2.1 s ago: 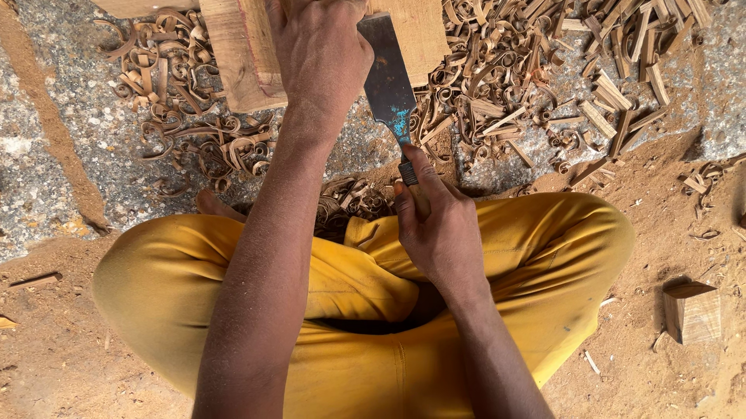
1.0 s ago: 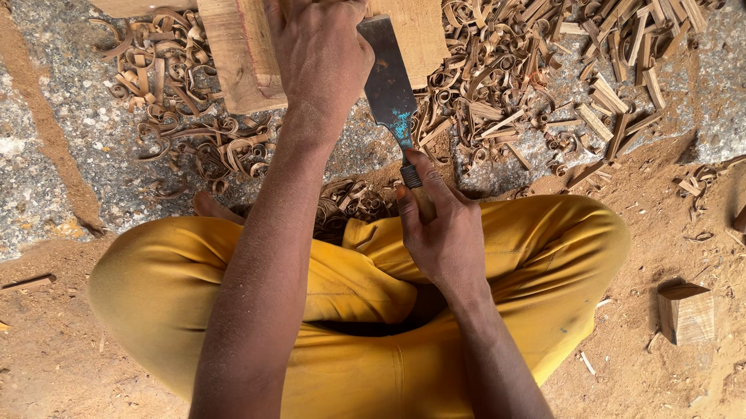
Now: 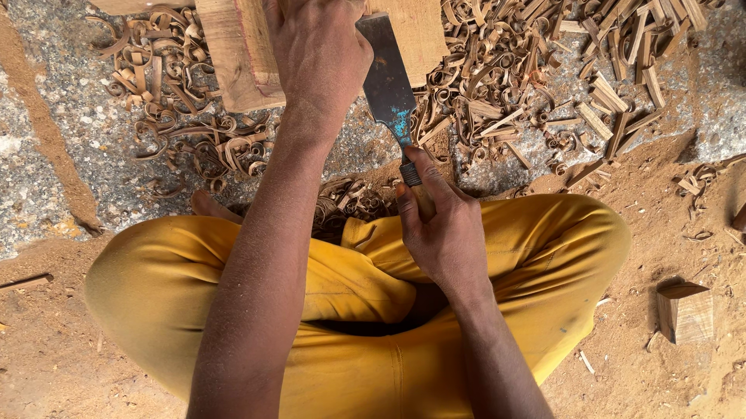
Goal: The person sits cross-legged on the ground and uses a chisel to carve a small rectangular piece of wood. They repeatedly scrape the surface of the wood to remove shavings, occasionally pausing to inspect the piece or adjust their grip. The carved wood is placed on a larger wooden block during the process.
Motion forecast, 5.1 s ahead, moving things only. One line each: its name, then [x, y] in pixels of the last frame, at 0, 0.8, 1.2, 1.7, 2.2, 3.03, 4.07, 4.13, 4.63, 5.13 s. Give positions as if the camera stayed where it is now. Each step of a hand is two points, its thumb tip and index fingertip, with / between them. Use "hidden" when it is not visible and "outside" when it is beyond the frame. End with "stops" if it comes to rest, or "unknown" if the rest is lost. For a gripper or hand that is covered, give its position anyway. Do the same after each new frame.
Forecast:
wide chisel with blue paint patch: [399, 119] [399, 116] [391, 108] [378, 51] [428, 108] [409, 118] [380, 46] [375, 37] [440, 101] [431, 127]
left hand: [348, 25]/[356, 4] [344, 18]/outside [453, 100]/[498, 88] [448, 38]/[489, 30] [311, 9]/outside [342, 23]/outside [352, 13]/[347, 0] [343, 9]/outside [340, 62]/[345, 6] [366, 22]/outside
right hand: [400, 189]/[410, 146] [405, 177]/[409, 138] [395, 178]/[408, 140] [381, 132]/[394, 87] [415, 180]/[434, 139] [412, 182]/[421, 141] [382, 115]/[386, 72] [377, 113]/[383, 68] [427, 166]/[444, 131] [421, 185]/[439, 149]

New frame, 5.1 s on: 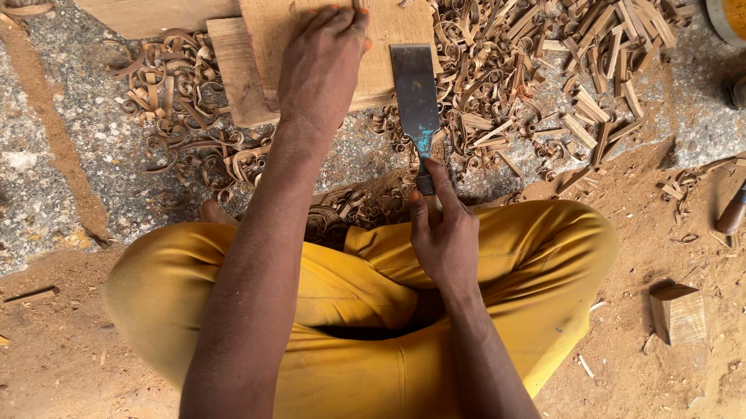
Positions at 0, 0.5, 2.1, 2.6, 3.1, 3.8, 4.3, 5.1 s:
wide chisel with blue paint patch: [423, 139] [424, 138] [393, 132] [394, 128] [392, 129] [371, 88] [435, 101] [395, 133]
small narrow piece of wood: [359, 8] hidden hidden hidden hidden hidden [362, 24] hidden
right hand: [415, 193]/[431, 158] [415, 197]/[433, 157] [392, 194]/[403, 155] [395, 190]/[404, 152] [397, 185]/[402, 154] [376, 138]/[376, 122] [417, 158]/[430, 129] [398, 190]/[406, 155]

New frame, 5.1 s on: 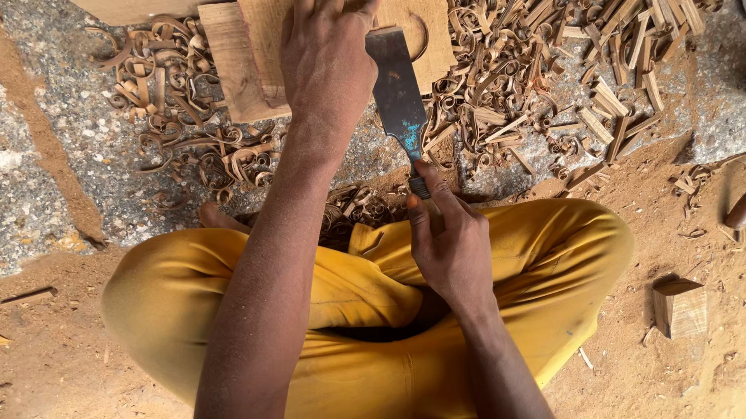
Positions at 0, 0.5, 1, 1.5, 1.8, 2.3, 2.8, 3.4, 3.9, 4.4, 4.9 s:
wide chisel with blue paint patch: [410, 136] [407, 132] [404, 128] [390, 95] [437, 109] [421, 141] [417, 133] [405, 119] [399, 67] [431, 149] [417, 131]
left hand: [348, 42]/outside [354, 43]/outside [359, 49]/[373, 5] [393, 72]/[394, 39] [358, 45]/outside [346, 47]/outside [350, 44]/outside [404, 91]/[404, 55] [365, 51]/outside [347, 52]/outside [357, 45]/[365, 13]
right hand: [413, 198]/[422, 160] [409, 197]/[420, 158] [407, 190]/[413, 153] [397, 162]/[395, 158] [429, 176]/[439, 139] [420, 205]/[432, 165] [418, 197]/[429, 158] [407, 181]/[420, 143] [400, 136]/[411, 99] [430, 209]/[442, 173] [417, 194]/[426, 157]

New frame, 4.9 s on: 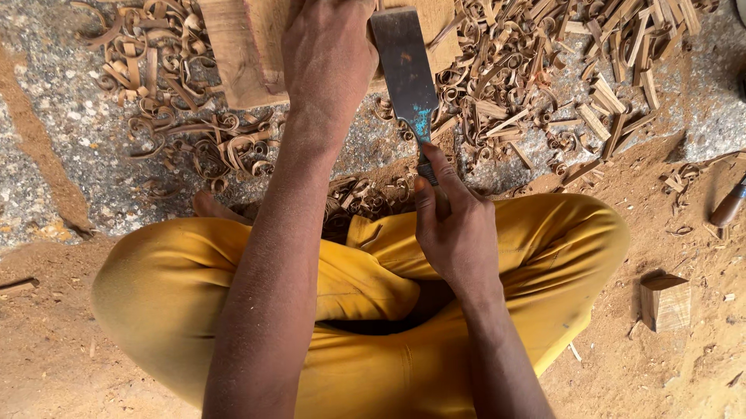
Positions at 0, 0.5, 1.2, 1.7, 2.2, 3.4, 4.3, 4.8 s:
wide chisel with blue paint patch: [418, 118] [405, 111] [447, 92] [422, 128] [410, 106] [431, 122] [417, 127] [409, 122]
left hand: [357, 30]/outside [399, 78]/[401, 50] [341, 26]/outside [355, 27]/outside [361, 29]/outside [363, 26]/outside [357, 37]/outside [355, 34]/outside
right hand: [418, 182]/[427, 144] [405, 167]/[416, 130] [438, 154]/[449, 123] [422, 190]/[433, 151] [412, 167]/[418, 129] [423, 185]/[439, 146] [413, 193]/[428, 149] [403, 190]/[419, 145]

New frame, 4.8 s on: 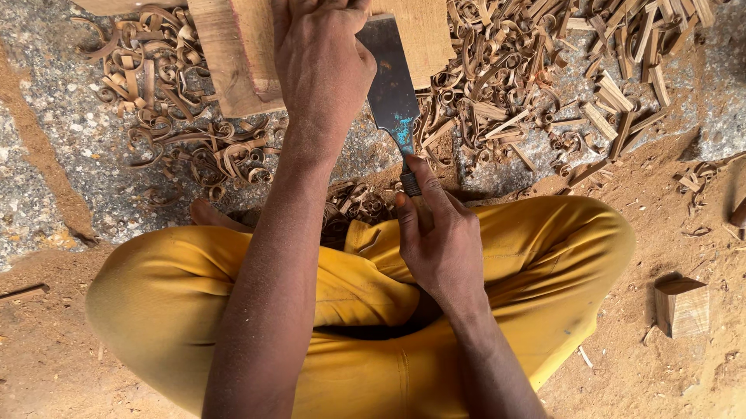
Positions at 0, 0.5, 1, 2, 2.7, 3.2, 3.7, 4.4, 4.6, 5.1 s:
wide chisel with blue paint patch: [402, 128] [402, 129] [402, 127] [411, 122] [380, 71] [387, 60] [439, 145] [425, 161] [443, 130] [403, 125]
left hand: [350, 40]/outside [348, 37]/[357, 4] [348, 37]/[358, 15] [362, 38]/[381, 8] [448, 54]/[473, 52] [405, 33]/[440, 2] [343, 50]/outside [342, 35]/outside stops
right hand: [398, 197]/[412, 151] [399, 199]/[413, 154] [401, 197]/[413, 153] [415, 186]/[422, 148] [383, 143]/[393, 100] [384, 127]/[397, 91] [429, 206]/[449, 174] [434, 231]/[445, 190] [441, 200]/[455, 160] [406, 192]/[417, 151]

